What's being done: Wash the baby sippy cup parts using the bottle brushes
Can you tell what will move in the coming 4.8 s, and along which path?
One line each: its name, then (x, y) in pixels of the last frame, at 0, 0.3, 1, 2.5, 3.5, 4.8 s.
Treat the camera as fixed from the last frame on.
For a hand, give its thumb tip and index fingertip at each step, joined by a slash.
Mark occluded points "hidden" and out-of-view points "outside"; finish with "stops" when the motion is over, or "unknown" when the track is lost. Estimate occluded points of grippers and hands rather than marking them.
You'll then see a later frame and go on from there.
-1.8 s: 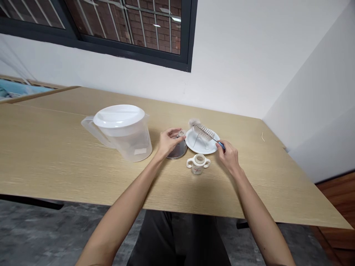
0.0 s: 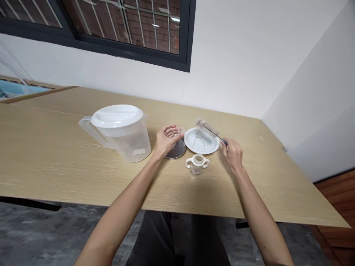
clear silicone spout: (181, 132) (181, 132) (181, 132) (177, 134) (180, 132) (176, 142)
left hand: (184, 136)/(176, 127) (185, 136)/(177, 127) (185, 137)/(182, 126) (180, 128)/(179, 130) (184, 135)/(179, 129) (178, 145)/(178, 141)

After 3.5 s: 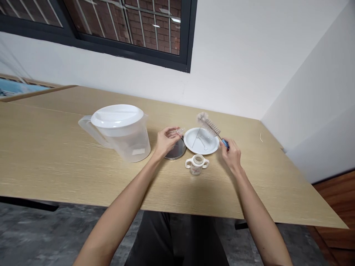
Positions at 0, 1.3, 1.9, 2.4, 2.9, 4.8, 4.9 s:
large bottle brush with blue handle: (214, 129) (217, 130) (228, 140) (225, 144) (209, 149) stops
clear silicone spout: (180, 132) (176, 143) (177, 145) hidden hidden hidden hidden
left hand: (183, 135)/(179, 129) (178, 145)/(178, 141) (179, 137)/(178, 141) (178, 134)/(177, 140) (179, 135)/(179, 141) (182, 136)/(181, 142) (182, 136)/(181, 142)
right hand: (221, 143)/(221, 141) (223, 142)/(222, 140) (229, 146)/(228, 147) (224, 152)/(227, 154) (206, 124)/(207, 128) unknown

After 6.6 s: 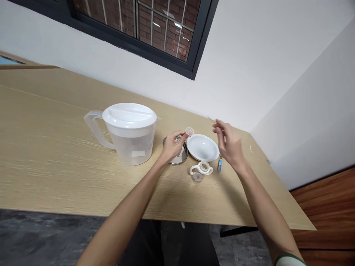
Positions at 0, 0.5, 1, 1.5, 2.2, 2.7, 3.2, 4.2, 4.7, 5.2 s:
thin wire straw brush: (211, 119) (212, 133) (208, 135) (207, 125) (202, 126) (201, 128) (193, 133) (220, 126) (217, 127) (204, 130)
clear straw with disc and white weight: (187, 136) (188, 138) (189, 139) (192, 142) (190, 140) (191, 141) (188, 139) (193, 144) stops
left hand: (189, 134)/(190, 135) (191, 138)/(191, 137) (191, 139)/(193, 138) (194, 142)/(195, 144) (193, 139)/(193, 143) (193, 140)/(193, 142) (192, 137)/(190, 139) (196, 144)/(195, 147) stops
right hand: (218, 131)/(214, 122) (245, 126)/(237, 121) (231, 127)/(225, 123) (225, 109)/(219, 106) (210, 110)/(209, 110) (205, 116)/(203, 115) (194, 129)/(190, 130) (242, 110)/(237, 108) (229, 111)/(226, 109) (205, 118)/(203, 119)

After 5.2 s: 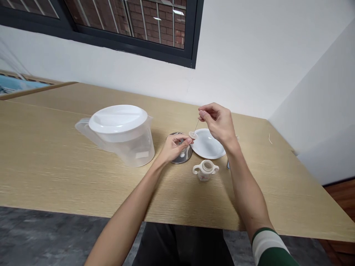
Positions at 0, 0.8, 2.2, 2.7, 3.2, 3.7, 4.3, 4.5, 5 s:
thin wire straw brush: (196, 126) (193, 129) (197, 127) (191, 131) (221, 118) (217, 120) (211, 122) (208, 123) (192, 130)
right hand: (200, 111)/(199, 112) (197, 118)/(194, 118) (200, 113)/(198, 115) (195, 122)/(191, 123) (247, 94)/(243, 95) (237, 96)/(234, 98) (230, 99)/(227, 100) (225, 102)/(223, 103) (195, 118)/(193, 119)

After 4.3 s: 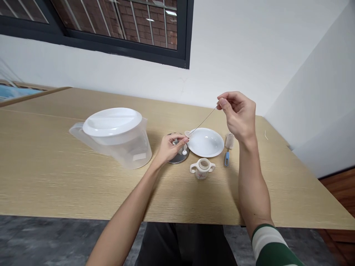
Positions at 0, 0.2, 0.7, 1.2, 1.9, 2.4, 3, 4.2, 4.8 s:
thin wire straw brush: (204, 120) (200, 122) (187, 129) (195, 124) (206, 119) (204, 120) (202, 121) (183, 132) (196, 123)
right hand: (219, 98)/(218, 99) (215, 100)/(214, 102) (189, 118)/(187, 119) (201, 107)/(200, 108) (222, 95)/(220, 97) (220, 99)/(217, 99) (215, 102)/(213, 103) (187, 124)/(183, 126) (202, 106)/(203, 109)

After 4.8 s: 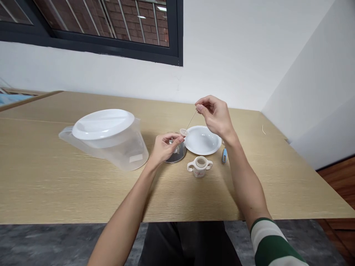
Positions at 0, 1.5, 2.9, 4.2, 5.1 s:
thin wire straw brush: (190, 121) (188, 124) (201, 116) (188, 125) (186, 126)
right hand: (195, 104)/(197, 107) (192, 107)/(192, 109) (215, 93)/(214, 95) (193, 110)/(191, 113) (190, 115)/(187, 116)

